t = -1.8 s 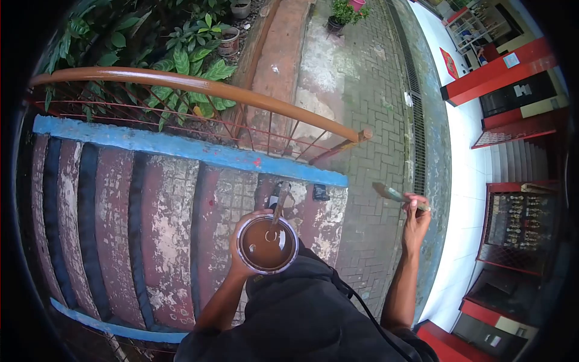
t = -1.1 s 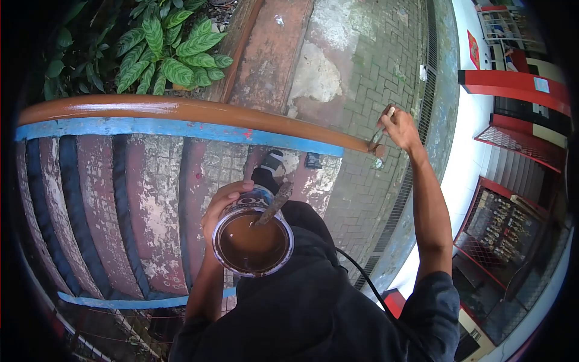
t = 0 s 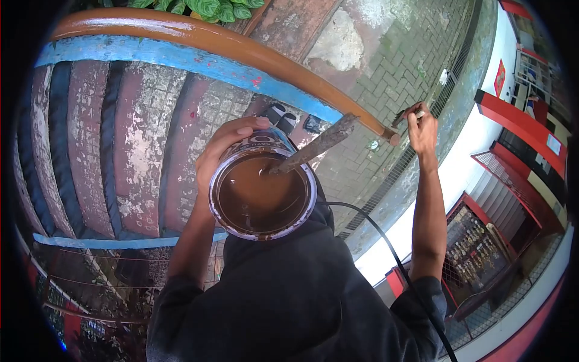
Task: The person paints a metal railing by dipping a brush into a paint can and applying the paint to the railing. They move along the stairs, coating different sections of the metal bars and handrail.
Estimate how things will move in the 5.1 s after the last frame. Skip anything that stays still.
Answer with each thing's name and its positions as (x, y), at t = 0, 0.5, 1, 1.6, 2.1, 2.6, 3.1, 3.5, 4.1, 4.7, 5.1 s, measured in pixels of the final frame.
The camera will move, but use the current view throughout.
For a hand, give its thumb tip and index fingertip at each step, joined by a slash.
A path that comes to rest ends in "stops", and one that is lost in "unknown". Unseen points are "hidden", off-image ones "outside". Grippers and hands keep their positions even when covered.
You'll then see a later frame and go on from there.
paint can with stir stick: (262, 190) (250, 188) (248, 186) (257, 199) (293, 207) (299, 180) (332, 195) (334, 202) (309, 206) (276, 211) (252, 252)
paintbrush: (406, 114) (412, 130) (423, 163) (422, 168) (424, 171) (419, 175) (421, 181) (431, 179) (435, 174) (432, 170) (355, 203)
left hand: (254, 157)/(247, 126) (236, 154)/(230, 121) (234, 152)/(234, 124) (245, 153)/(265, 133) (314, 210)/(321, 156) (307, 212)/(320, 152) (327, 223)/(352, 169) (323, 226)/(367, 172) (312, 230)/(341, 177) (290, 233)/(298, 178) (270, 272)/(249, 237)
right hand: (412, 113)/(411, 115) (423, 129)/(419, 133) (434, 178)/(431, 178) (420, 184)/(418, 181) (422, 187)/(419, 183) (427, 182)/(423, 177) (426, 184)/(422, 179) (436, 183)/(432, 178) (441, 179)/(435, 175) (433, 180)/(427, 176) (364, 208)/(359, 208)

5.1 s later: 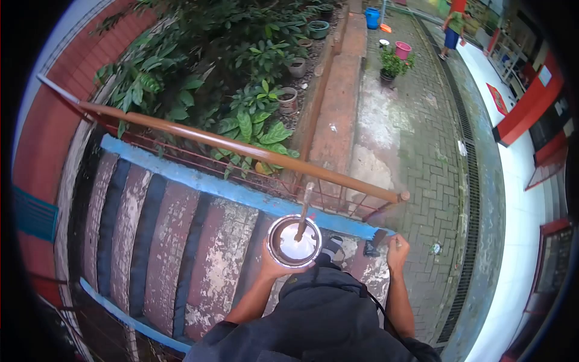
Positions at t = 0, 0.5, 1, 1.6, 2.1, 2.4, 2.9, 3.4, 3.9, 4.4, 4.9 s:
paint can with stir stick: (294, 242) (283, 297) (251, 311) (248, 305) (257, 311) (265, 310) (277, 307) (267, 311) (269, 310) (300, 318) (314, 320)
paintbrush: (384, 239) (380, 289) (357, 278) (338, 279) (346, 304) (342, 312) (328, 331) (321, 337) (332, 344) (319, 348) (319, 348)
left hand: (309, 265)/(292, 230) (301, 320)/(275, 281) (274, 330)/(239, 298) (274, 323)/(234, 290) (279, 329)/(244, 298) (286, 329)/(254, 296) (290, 325)/(253, 294) (285, 331)/(244, 301) (286, 327)/(251, 302) (313, 327)/(282, 304) (323, 328)/(298, 305)
right hand: (393, 240)/(389, 242) (379, 286)/(377, 283) (357, 271)/(361, 269) (352, 283)/(354, 276) (350, 305)/(352, 300) (350, 319)/(355, 314) (344, 335)/(348, 331) (339, 342)/(347, 337) (347, 352)/(356, 345) (338, 354)/(348, 349) (322, 345)/(329, 344)

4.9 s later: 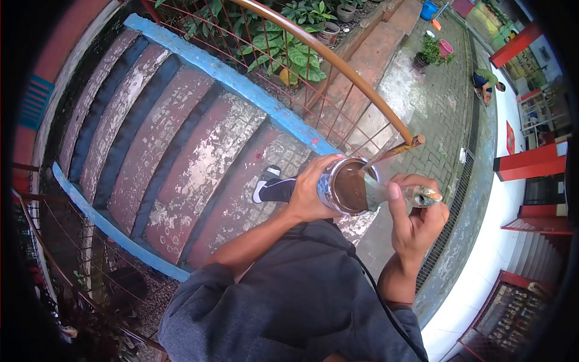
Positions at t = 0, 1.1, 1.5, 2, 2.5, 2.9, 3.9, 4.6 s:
paint can with stir stick: (348, 186) (348, 183) (348, 185) (358, 209) (365, 210) (377, 216) (424, 217) (459, 214)
paintbrush: (382, 191) (402, 194) (402, 198) (399, 214) (410, 221) (425, 233) (456, 242) (478, 238)
left hand: (349, 206)/(341, 155) (345, 206)/(345, 156) (345, 205)/(347, 158) (351, 228)/(358, 181) (358, 229)/(372, 184) (367, 234)/(385, 192) (410, 231)/(437, 201) (447, 220)/(470, 208)
right hand: (388, 185)/(398, 183) (437, 206)/(443, 205) (436, 209)/(442, 208) (430, 219)/(436, 221) (441, 232)/(448, 233) (450, 246)/(455, 246) (478, 256)/(477, 260) (490, 253)/(487, 262)

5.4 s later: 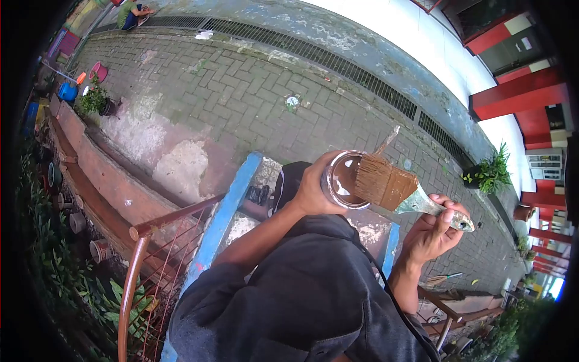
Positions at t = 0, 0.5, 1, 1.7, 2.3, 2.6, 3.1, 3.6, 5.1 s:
paint can with stir stick: (348, 180) (366, 110) (292, 46) (194, 53) (140, 104) (138, 147) (146, 168) (142, 162) (125, 175)
paintbrush: (411, 195) (418, 105) (313, 30) (197, 31) (119, 81) (101, 118) (107, 193) (113, 235) (115, 235)
left hand: (351, 209)/(343, 152) (367, 134)/(357, 88) (303, 60)/(284, 37) (210, 51)/(181, 55) (149, 89)/(133, 114) (139, 127)/(136, 156) (138, 154)/(144, 182) (133, 160)/(149, 177) (120, 173)/(132, 189)
right hand: (449, 213)/(449, 206) (447, 111)/(437, 105) (331, 22)/(322, 23) (195, 16)/(195, 24) (108, 74)/(111, 79) (88, 116)/(93, 119) (94, 189)/(98, 191) (104, 234)/(106, 236) (108, 234)/(111, 235)

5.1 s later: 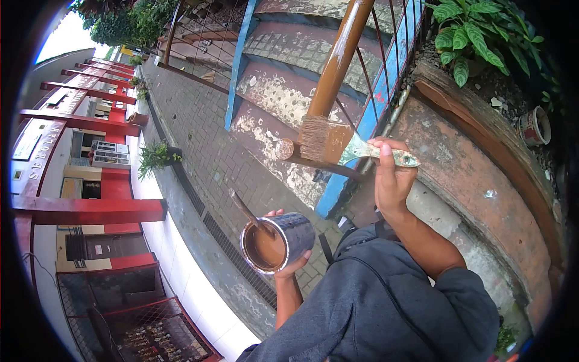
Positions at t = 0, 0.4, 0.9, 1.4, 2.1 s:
paint can with stir stick: (276, 242) (277, 241) (277, 243) (281, 250) (287, 255)
paintbrush: (351, 147) (347, 170) (335, 178) (328, 182) (340, 184)
left hand: (311, 252)/(263, 217) (312, 250)/(262, 216) (314, 252)/(266, 218) (316, 258)/(269, 225) (322, 262)/(276, 231)
right hand: (384, 148)/(376, 146) (371, 168)/(368, 167) (350, 194)/(353, 189) (341, 200)/(343, 197) (353, 201)/(354, 197)

